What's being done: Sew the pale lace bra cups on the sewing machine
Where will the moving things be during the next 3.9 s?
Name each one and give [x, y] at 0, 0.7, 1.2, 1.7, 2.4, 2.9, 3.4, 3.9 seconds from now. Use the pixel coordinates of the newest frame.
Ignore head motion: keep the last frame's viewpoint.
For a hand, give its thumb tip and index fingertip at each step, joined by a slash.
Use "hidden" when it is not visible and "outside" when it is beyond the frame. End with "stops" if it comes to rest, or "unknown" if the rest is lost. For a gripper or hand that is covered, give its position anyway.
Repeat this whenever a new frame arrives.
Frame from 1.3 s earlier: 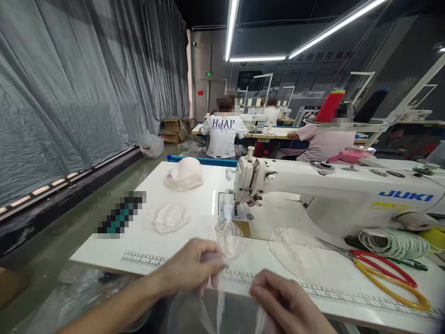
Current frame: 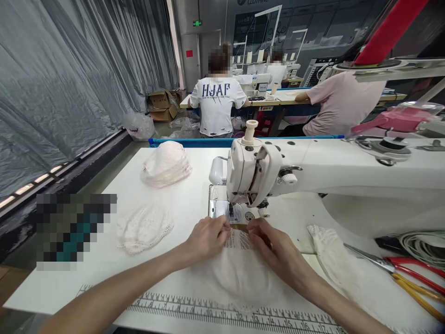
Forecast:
pale lace bra cup with sheer mesh lining: [238, 266] [239, 266] [237, 262] [231, 231] [237, 225] [240, 222] [238, 227] [236, 227]
left hand: [226, 229]/[228, 235] [227, 229]/[231, 218] [232, 235]/[238, 236] unknown
right hand: [254, 232]/[251, 235] [250, 233]/[242, 236] [251, 247]/[243, 245] [244, 225]/[236, 217] [245, 247]/[244, 245] [249, 236]/[246, 240] [251, 250]/[245, 254] [251, 254]/[244, 259]

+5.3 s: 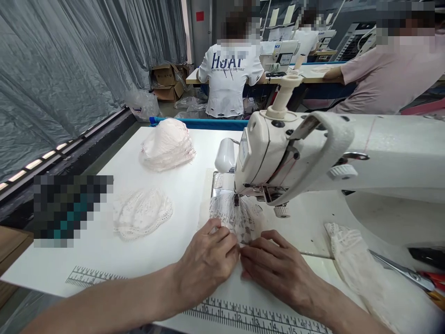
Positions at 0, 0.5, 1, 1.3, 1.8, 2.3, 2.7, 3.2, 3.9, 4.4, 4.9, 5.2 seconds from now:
pale lace bra cup with sheer mesh lining: [236, 221] [232, 198] [229, 192] [224, 193] [222, 188] [222, 199] [211, 259] outside outside outside outside outside
left hand: [234, 245]/[236, 252] [237, 222]/[241, 221] [233, 212]/[239, 212] [232, 217]/[234, 221] [226, 213]/[230, 219] [236, 235]/[223, 230] [229, 225]/[226, 210] outside outside outside outside outside
right hand: [245, 272]/[244, 266] [248, 234]/[242, 211] [248, 230]/[242, 210] [248, 241]/[244, 219] [248, 234]/[243, 216] [257, 218]/[252, 214] [234, 238]/[241, 235] outside outside outside outside outside

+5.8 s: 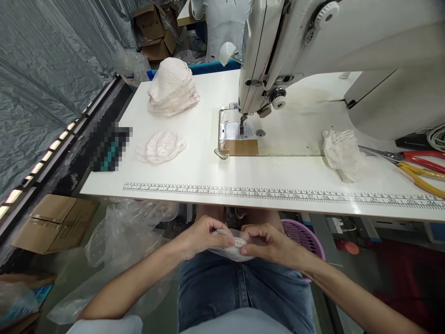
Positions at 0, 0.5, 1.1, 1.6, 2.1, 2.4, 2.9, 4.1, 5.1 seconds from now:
pale lace bra cup with sheer mesh lining: [233, 247] [238, 250] [238, 252] [241, 262] [238, 244] [223, 185] [228, 150] [231, 141] [233, 123]
left hand: [240, 242]/[233, 244] [240, 253]/[236, 250] [237, 249]/[233, 246] [248, 252]/[243, 247] [247, 233]/[240, 228] [236, 157]/[229, 159] [241, 127]/[231, 133] [234, 119]/[236, 127] [240, 137]/[240, 143]
right hand: [240, 252]/[243, 255] [245, 249]/[251, 258] [261, 264]/[257, 265] [257, 249]/[240, 245] [261, 238]/[249, 242] [259, 177]/[246, 181] [253, 138]/[243, 148] [260, 133]/[244, 134] [261, 134]/[248, 139]

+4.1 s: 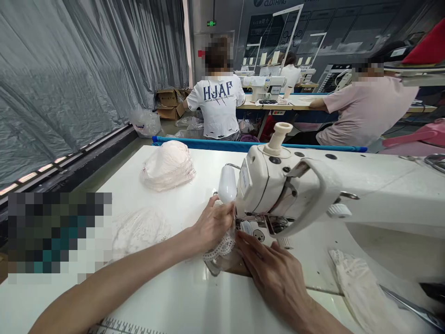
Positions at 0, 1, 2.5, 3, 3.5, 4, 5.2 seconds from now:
pale lace bra cup with sheer mesh lining: [222, 249] [226, 224] outside outside outside outside outside
left hand: [227, 216]/[228, 228] [233, 247]/[233, 254] outside unknown
right hand: [257, 249]/[238, 239] [259, 256]/[242, 251] outside outside outside outside outside

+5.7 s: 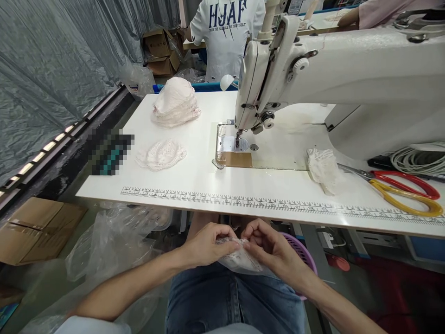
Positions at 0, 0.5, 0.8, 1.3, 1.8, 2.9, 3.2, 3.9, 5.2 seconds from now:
pale lace bra cup with sheer mesh lining: [241, 256] [242, 253] [244, 257] [239, 244] [207, 194] [230, 157] [230, 153] [229, 137] [229, 136]
left hand: [242, 245]/[238, 252] [240, 244]/[236, 250] [244, 243]/[240, 250] [243, 245]/[237, 239] [229, 167]/[222, 170] [234, 141]/[235, 145] [230, 150]/[237, 147] [232, 148]/[235, 155] [230, 151]/[227, 160]
right hand: [245, 241]/[246, 239] [248, 260]/[252, 261] [246, 254]/[249, 258] [243, 239]/[255, 249] [242, 188]/[248, 203] [252, 155]/[239, 155] [247, 154]/[238, 155] [245, 156]/[240, 152] [246, 155]/[241, 152]

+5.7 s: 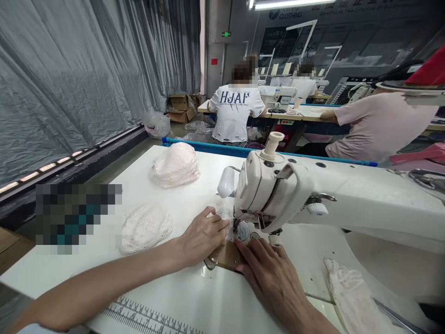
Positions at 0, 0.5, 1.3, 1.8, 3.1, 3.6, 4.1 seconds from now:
pale lace bra cup with sheer mesh lining: [221, 215] [206, 219] outside outside outside outside [199, 256]
right hand: [241, 259]/[236, 239] [226, 273]/[222, 255] outside outside outside [212, 329]/[222, 329] [251, 250]/[239, 242]

